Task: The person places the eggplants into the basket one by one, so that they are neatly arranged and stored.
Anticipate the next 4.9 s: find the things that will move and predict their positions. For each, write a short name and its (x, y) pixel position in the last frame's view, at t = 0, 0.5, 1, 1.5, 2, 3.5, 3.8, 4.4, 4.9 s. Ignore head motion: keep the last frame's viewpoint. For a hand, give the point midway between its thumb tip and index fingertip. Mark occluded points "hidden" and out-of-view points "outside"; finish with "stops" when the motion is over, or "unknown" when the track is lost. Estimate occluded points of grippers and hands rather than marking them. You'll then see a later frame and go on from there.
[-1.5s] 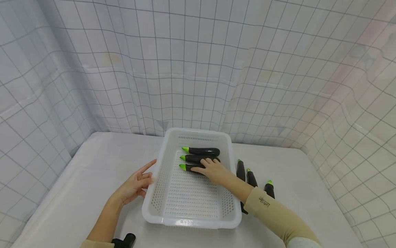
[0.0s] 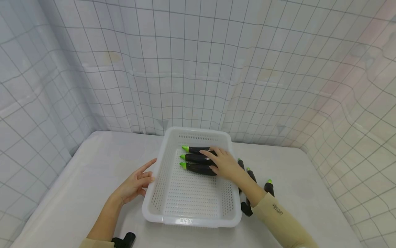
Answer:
dark purple eggplant with green stem: (269, 191) (269, 191) (269, 191) (269, 191) (269, 191) (269, 191) (269, 206) (267, 206) (270, 201)
right hand: (199, 159) (223, 152) (248, 155) (267, 164) (276, 176) (268, 190) (267, 191) (264, 192) (268, 189)

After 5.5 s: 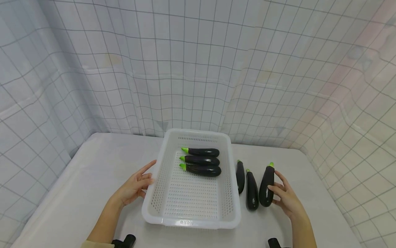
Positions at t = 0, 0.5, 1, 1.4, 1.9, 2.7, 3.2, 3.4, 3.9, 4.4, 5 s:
dark purple eggplant with green stem: (267, 186) (261, 174) (253, 167) (245, 162) (232, 156) (209, 160) (201, 167) (200, 169) (200, 173) (199, 178) (200, 181)
right hand: (265, 177) (260, 165) (250, 159) (241, 154) (227, 151) (202, 161) (194, 169) (192, 172) (192, 177) (191, 180) (190, 182)

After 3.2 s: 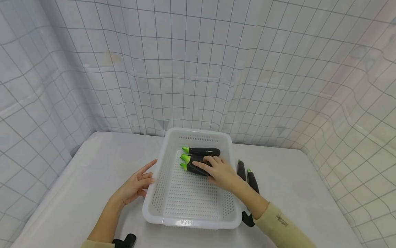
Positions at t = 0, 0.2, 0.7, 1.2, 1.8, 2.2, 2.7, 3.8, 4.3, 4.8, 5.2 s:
dark purple eggplant with green stem: (202, 167) (201, 169) (201, 173) (200, 178) (200, 181) (200, 180) (200, 181) (203, 179) stops
right hand: (195, 169) (193, 171) (192, 177) (191, 180) (191, 182) (190, 182) (190, 181) (219, 154) (246, 159) (260, 171) (257, 177)

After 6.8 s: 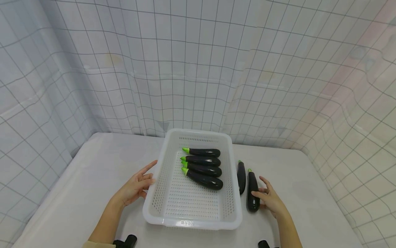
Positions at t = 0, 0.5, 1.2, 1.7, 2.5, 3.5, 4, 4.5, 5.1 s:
dark purple eggplant with green stem: (253, 192) (256, 188) (254, 172) (245, 160) (214, 162) (197, 184) (196, 189) (199, 192) (198, 193)
right hand: (250, 184) (252, 181) (251, 165) (241, 155) (207, 165) (189, 186) (189, 193) (190, 193) (190, 196)

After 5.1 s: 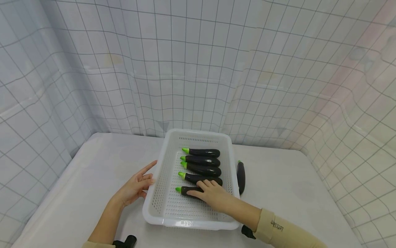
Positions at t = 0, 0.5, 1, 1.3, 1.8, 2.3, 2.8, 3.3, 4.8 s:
right hand: (190, 196) (189, 195) (191, 180) (206, 161) (237, 155) (244, 165) (242, 170) stops

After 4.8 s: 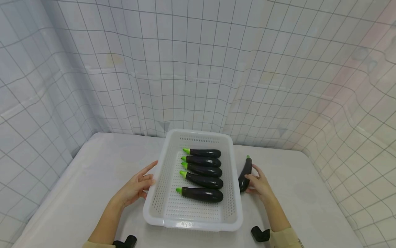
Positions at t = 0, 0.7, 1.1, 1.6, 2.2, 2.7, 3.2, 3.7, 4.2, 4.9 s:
dark purple eggplant with green stem: (245, 175) (250, 168) (252, 158) (240, 153) (212, 168) (200, 183) (197, 198) (197, 205) stops
right hand: (242, 170) (249, 161) (251, 152) (238, 148) (207, 168) (194, 186) (191, 200) (191, 208) (191, 210) (189, 213)

